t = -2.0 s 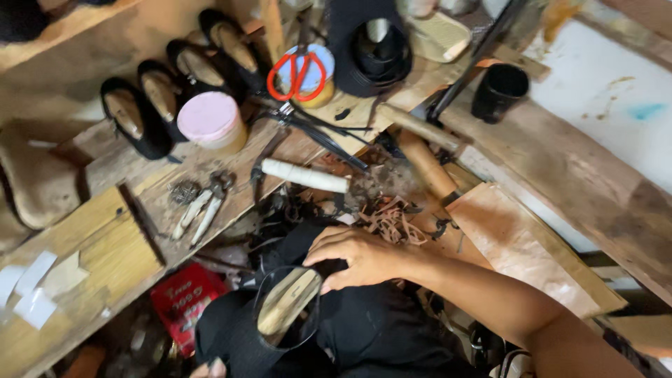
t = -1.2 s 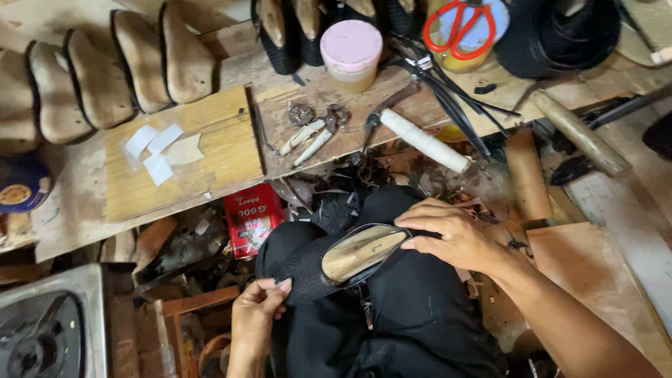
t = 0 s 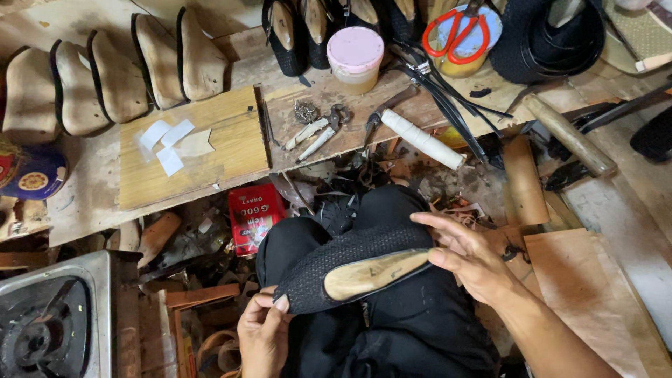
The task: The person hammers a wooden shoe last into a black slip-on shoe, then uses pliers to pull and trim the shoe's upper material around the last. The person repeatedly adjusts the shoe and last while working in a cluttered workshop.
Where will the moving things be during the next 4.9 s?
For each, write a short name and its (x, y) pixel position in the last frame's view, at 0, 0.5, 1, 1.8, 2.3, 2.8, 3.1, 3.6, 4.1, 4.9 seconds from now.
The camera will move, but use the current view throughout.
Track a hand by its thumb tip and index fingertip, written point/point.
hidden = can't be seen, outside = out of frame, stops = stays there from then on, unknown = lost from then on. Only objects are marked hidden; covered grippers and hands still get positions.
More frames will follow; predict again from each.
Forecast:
black woven shoe upper: (309, 283) (305, 266) (306, 264) (306, 263) (306, 263) (306, 263) (306, 263) (306, 263) (306, 263) (342, 269)
wooden shoe last: (373, 274) (372, 258) (372, 254) (378, 242) stops
small clear plastic strip: (146, 147) (146, 147) (146, 147) (146, 147) (139, 144) (125, 149) (132, 143) (330, 272) (370, 310) (447, 236)
left hand: (280, 302)/(279, 305) (280, 279)/(279, 282) (287, 273)/(286, 276) (195, 188)/(183, 185) (134, 138)/(128, 142) (111, 142)/(112, 145) (131, 146)/(117, 142) (305, 273)/(306, 270) (328, 307)/(314, 290) (337, 286)/(331, 291)
right hand: (434, 256)/(417, 221) (431, 240)/(419, 214) (425, 240)/(417, 222) (447, 264)/(444, 261) (426, 262)/(425, 254) (424, 263)/(424, 256) (429, 266)/(431, 261) (397, 295)/(393, 273) (390, 296)/(385, 289) (458, 227)/(463, 228)

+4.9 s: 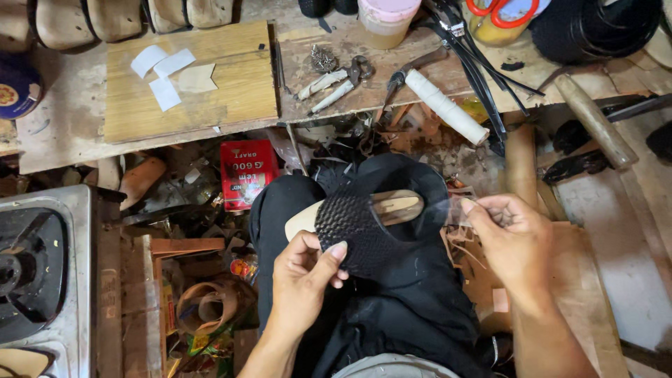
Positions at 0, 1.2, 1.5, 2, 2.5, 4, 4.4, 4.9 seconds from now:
black woven shoe upper: (350, 231) (323, 226) (309, 224) (315, 226) (305, 227) (300, 259) stops
wooden shoe last: (391, 208) (391, 208) (374, 212) (377, 213) (365, 219) (364, 256) (367, 260) (357, 270)
small clear plastic strip: (454, 211) (422, 202) (425, 197) hidden hidden hidden hidden hidden
left hand: (340, 248)/(333, 253) (307, 248)/(301, 254) (291, 239)/(285, 249) (299, 233)/(294, 242) (284, 233)/(280, 243) (273, 273)/(268, 278) stops
right hand: (469, 203)/(474, 205) (430, 198)/(435, 196) (435, 199)/(428, 184) (424, 212)/(422, 194) (422, 214)/(418, 197) (431, 242)/(431, 222) (437, 243)/(442, 214) (447, 238)/(439, 220)

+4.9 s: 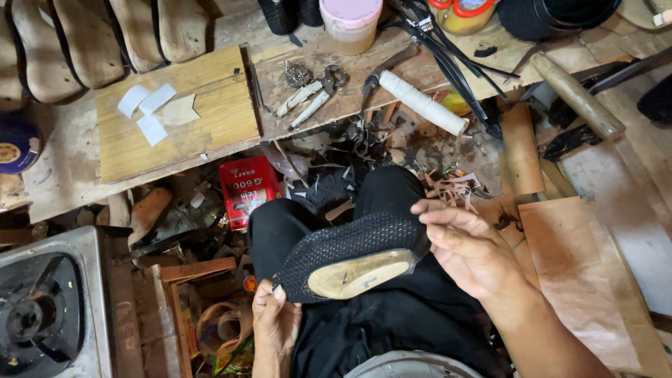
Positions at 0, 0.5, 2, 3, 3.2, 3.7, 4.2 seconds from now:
black woven shoe upper: (298, 275) (297, 283) (300, 277) (301, 274) (302, 274) (333, 254) (349, 248)
wooden shoe last: (357, 275) (359, 290) (369, 277) (362, 267) (365, 268) (394, 232) (400, 226)
left hand: (279, 290)/(277, 291) (278, 296)/(276, 298) (278, 283)/(277, 285) (281, 283)/(283, 283) (282, 284)/(283, 285) (310, 264)/(305, 274) (328, 258)/(323, 268)
right hand: (438, 233)/(428, 217) (448, 243)/(438, 225) (453, 278)/(438, 249) (456, 230)/(445, 216) (461, 230)/(448, 218) (451, 210)/(449, 201) (405, 260)/(407, 249)

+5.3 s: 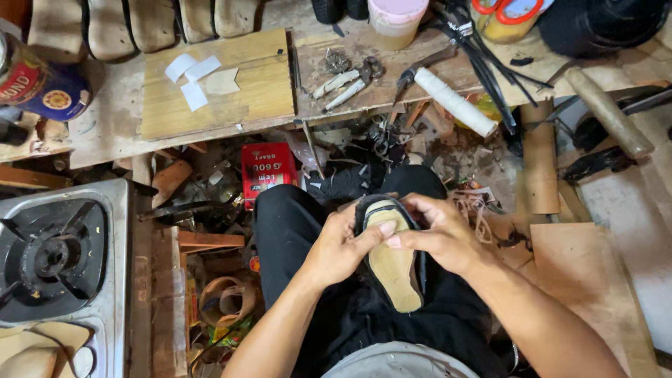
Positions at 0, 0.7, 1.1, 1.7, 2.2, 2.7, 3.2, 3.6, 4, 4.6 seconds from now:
black woven shoe upper: (380, 204) (277, 190) (279, 194) (252, 207) (248, 227) (260, 236) (271, 235) (273, 235) (275, 238) (284, 234)
wooden shoe last: (393, 257) (329, 239) (326, 244) (309, 253) (311, 272) (320, 276) (325, 278) (324, 278) (322, 290) (329, 287)
left hand: (389, 227)/(391, 199) (290, 195)/(297, 195) (290, 206)/(296, 204) (258, 218)/(268, 214) (260, 237)/(264, 229) (275, 243)/(276, 233) (287, 242)/(287, 235) (286, 241)/(288, 236) (286, 248)/(288, 244) (300, 244)/(296, 233)
right hand: (393, 239)/(389, 216) (379, 270)/(369, 255) (373, 278)/(369, 273) (376, 299)/(375, 259) (384, 300)/(373, 277) (386, 299)/(376, 282) (384, 313)/(370, 302) (385, 349)/(376, 294) (391, 340)/(374, 302) (393, 339)/(376, 304)

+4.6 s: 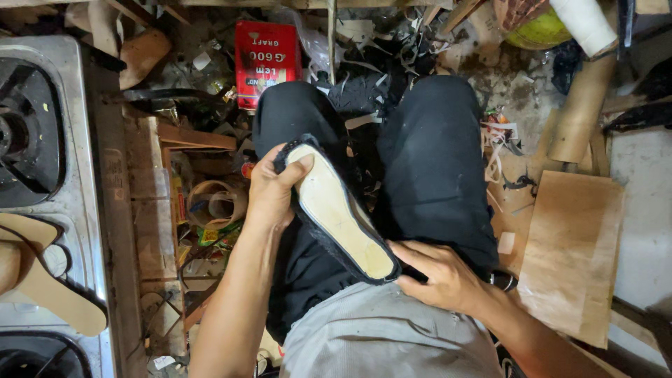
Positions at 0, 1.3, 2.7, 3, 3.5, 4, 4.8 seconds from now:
black woven shoe upper: (292, 148) (356, 128) (376, 131) (385, 139) (385, 148) (395, 149) (394, 157)
wooden shoe last: (339, 215) (368, 207) (381, 210) (389, 219) (391, 226) (394, 225) (389, 230)
pincer pliers with white-wrapped handles: outside outside (499, 152) (442, 192) (451, 178) (439, 189) (442, 203)
left hand: (310, 161)/(306, 148) (365, 147)/(363, 127) (383, 153)/(380, 129) (389, 164)/(387, 133) (399, 170)/(396, 137) (396, 183)/(395, 140) (378, 170)/(380, 151)
right hand: (401, 277)/(390, 241) outside (481, 160)/(456, 127) (438, 200)/(421, 204) (426, 184)/(439, 193) (425, 193)/(435, 200) (432, 207)/(437, 219)

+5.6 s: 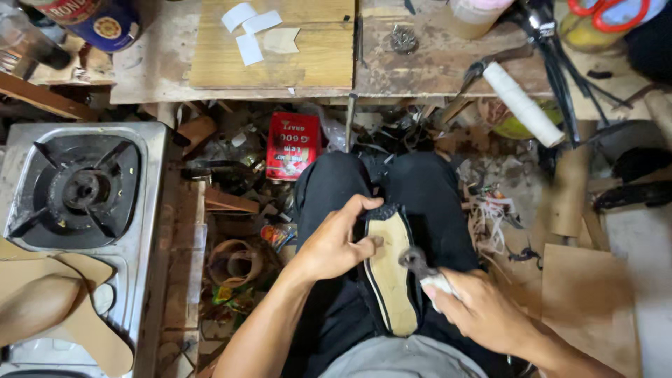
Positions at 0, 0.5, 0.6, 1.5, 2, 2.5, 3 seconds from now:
black woven shoe upper: (384, 212) (335, 186) (333, 179) (325, 164) (323, 163) (369, 231) (407, 261)
wooden shoe last: (392, 271) (383, 243) (384, 236) (371, 198) (371, 209) (386, 304) (407, 330)
pincer pliers with white-wrapped handles: (433, 279) (462, 337) (462, 337) (462, 337) (462, 337) hidden hidden
left hand: (377, 242)/(376, 208) (349, 211)/(339, 174) (346, 207)/(335, 167) (338, 197)/(341, 180) (340, 205)/(341, 184) (363, 288)/(368, 243) (388, 322)/(400, 267)
right hand: (436, 293)/(441, 297) (456, 268)/(430, 264) (457, 258)/(420, 260) (412, 245)/(421, 206) (428, 256)/(418, 225) (435, 358)/(417, 299) (453, 290)/(447, 279)

